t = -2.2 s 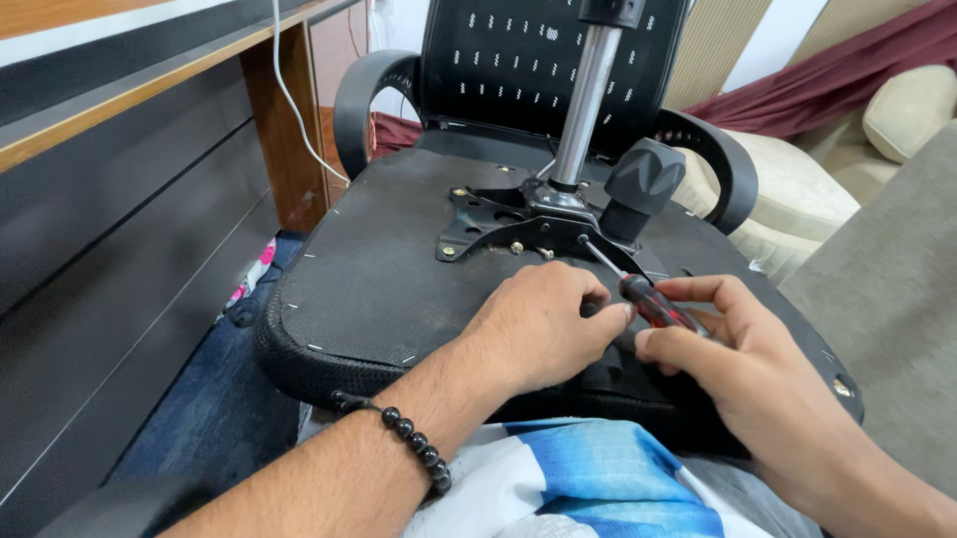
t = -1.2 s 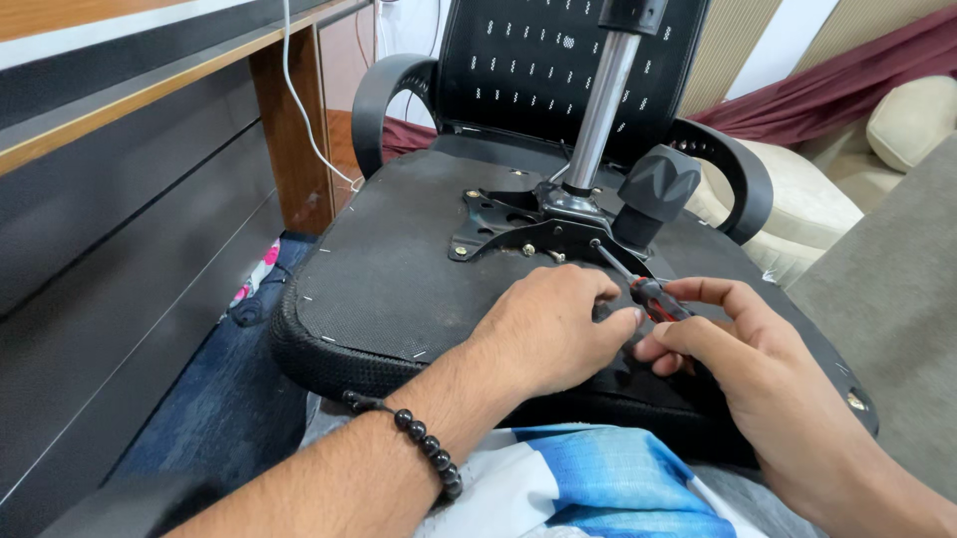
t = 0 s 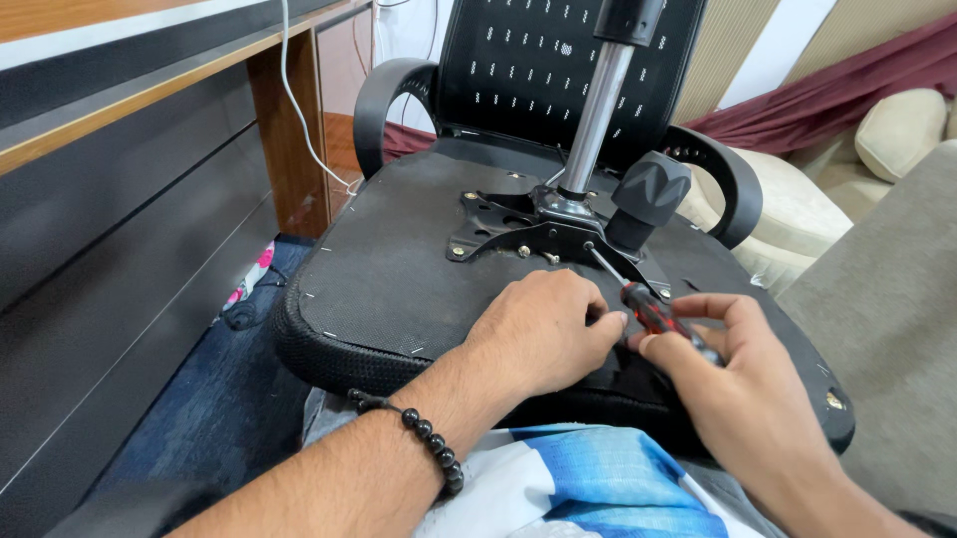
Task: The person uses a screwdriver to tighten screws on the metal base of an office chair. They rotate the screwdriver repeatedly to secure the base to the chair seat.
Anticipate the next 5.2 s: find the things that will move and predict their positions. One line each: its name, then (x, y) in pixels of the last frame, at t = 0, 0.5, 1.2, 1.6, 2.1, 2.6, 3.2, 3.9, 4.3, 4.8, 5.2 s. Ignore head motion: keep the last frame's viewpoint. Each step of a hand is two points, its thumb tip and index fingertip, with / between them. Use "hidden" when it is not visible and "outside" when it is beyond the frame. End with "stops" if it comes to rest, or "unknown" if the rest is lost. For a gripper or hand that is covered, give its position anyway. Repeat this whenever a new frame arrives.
red and black screwdriver: (646, 305) (646, 310) (663, 311) (642, 319) (635, 322) (634, 325) (642, 316) (621, 322) (623, 316) (626, 310) (628, 319)
left hand: (623, 325)/(596, 334) (629, 317)/(608, 327) (668, 290)/(653, 346) (654, 278)/(641, 333) (649, 286)/(632, 347) (650, 289)/(613, 351) (655, 288)/(633, 355) (643, 291)/(613, 344) (650, 275)/(629, 335) (627, 268)/(640, 315) (640, 287)/(626, 331)
right hand: (649, 346)/(683, 321) (671, 313)/(655, 312) (690, 290)/(666, 325) (632, 369)/(653, 389) (666, 329)/(648, 376) (673, 342)/(641, 370) (686, 311)/(650, 379) (671, 353)/(641, 369) (679, 344)/(622, 357) (696, 340)/(635, 363) (684, 346)/(636, 363)

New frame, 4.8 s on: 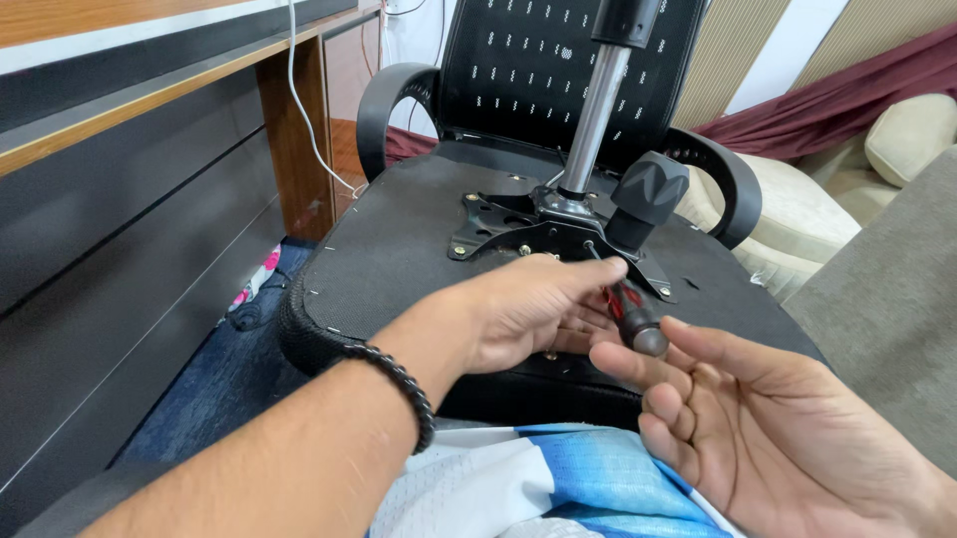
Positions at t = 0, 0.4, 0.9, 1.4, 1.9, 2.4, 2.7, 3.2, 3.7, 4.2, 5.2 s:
red and black screwdriver: (622, 302) (625, 313) (631, 311) (628, 314) (654, 314) (656, 304) (650, 297) (648, 303) stops
left hand: (623, 260)/(636, 307) (636, 280)/(624, 324) (642, 271)/(625, 334) (626, 281)/(613, 332) (668, 270)/(622, 344) (709, 396)/(640, 353) (703, 372)/(608, 303) (714, 366)/(616, 289) (721, 376)/(631, 272) (705, 394)/(641, 299) (704, 385)/(608, 244)
right hand: (691, 330)/(632, 354) (680, 339)/(634, 355) (687, 324)/(630, 345) (651, 349)/(636, 358) (694, 305)/(660, 336) (698, 301)/(662, 329) (696, 280)/(675, 322) (689, 299)/(661, 328) (696, 300)/(662, 318) (684, 292)/(639, 336) (686, 312)/(652, 348)

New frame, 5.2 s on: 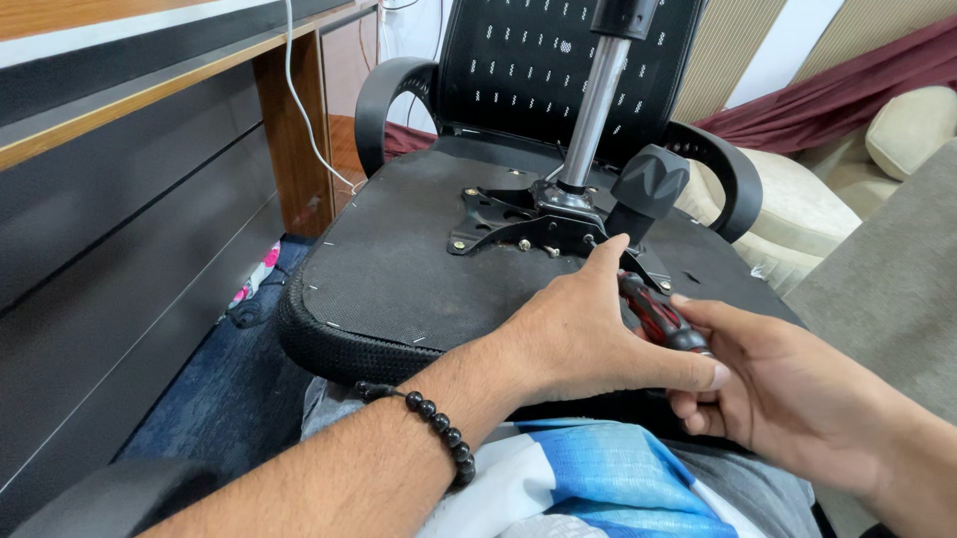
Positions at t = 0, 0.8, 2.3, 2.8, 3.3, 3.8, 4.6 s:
right hand: (688, 307)/(654, 344) (708, 303)/(656, 324) (691, 298)/(668, 329) (695, 304)/(664, 330) (703, 299)/(674, 319) (697, 293)/(671, 322) (694, 318)/(658, 338)

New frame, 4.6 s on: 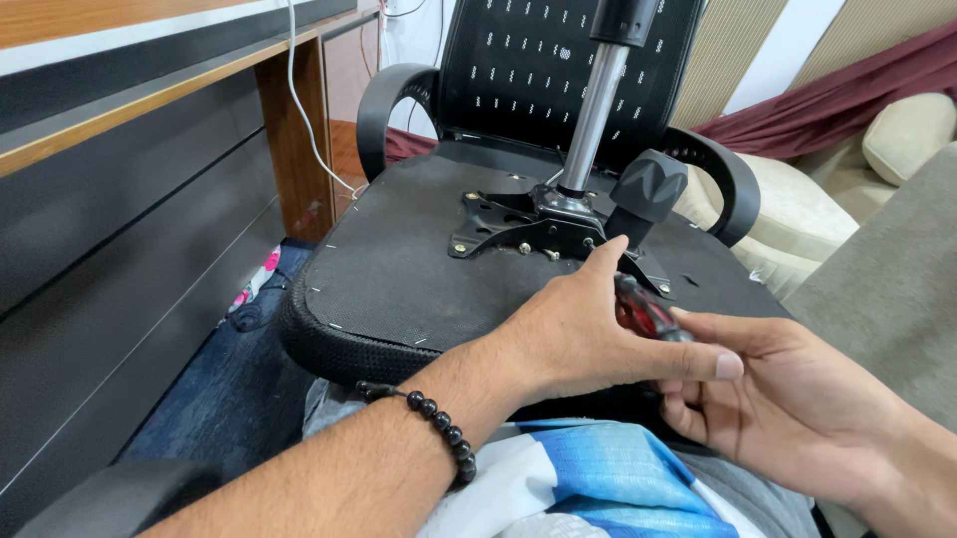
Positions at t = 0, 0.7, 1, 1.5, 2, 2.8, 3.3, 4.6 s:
left hand: (702, 373)/(602, 249) (701, 392)/(609, 246) (694, 400)/(607, 249) (707, 373)/(604, 247) (699, 368)/(604, 246) (705, 372)/(602, 241) (710, 351)/(601, 244) (704, 381)/(594, 239)
right hand: (690, 319)/(654, 340) (670, 306)/(648, 331) (669, 313)/(638, 339) (680, 307)/(651, 352) (679, 303)/(657, 348) (680, 302)/(672, 356) (682, 292)/(672, 342) (679, 298)/(655, 325)

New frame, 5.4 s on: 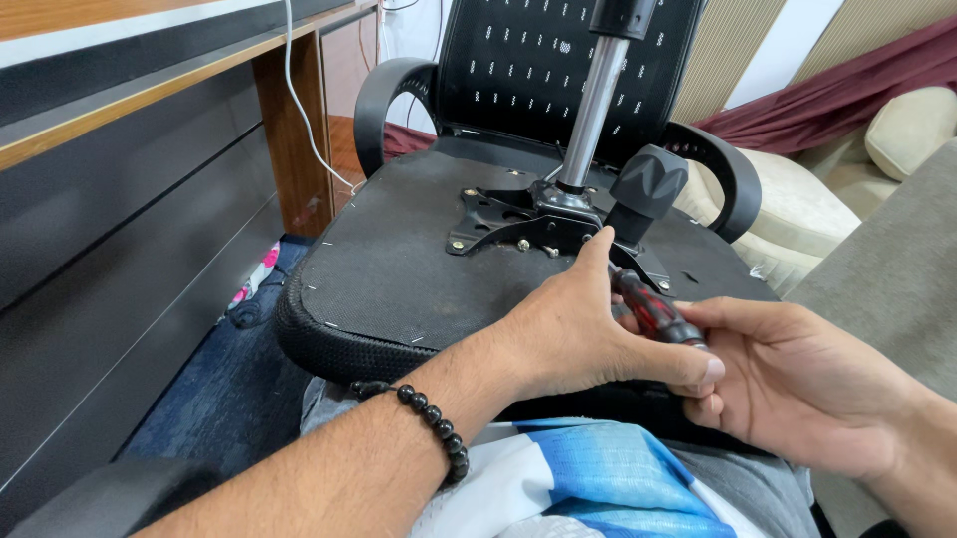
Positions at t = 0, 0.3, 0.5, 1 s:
left hand: (701, 373)/(602, 238) (702, 354)/(604, 240) (725, 367)/(628, 249) (699, 377)/(601, 239)
right hand: (692, 306)/(643, 329) (696, 306)/(641, 318) (695, 301)/(642, 309) (692, 292)/(671, 312)

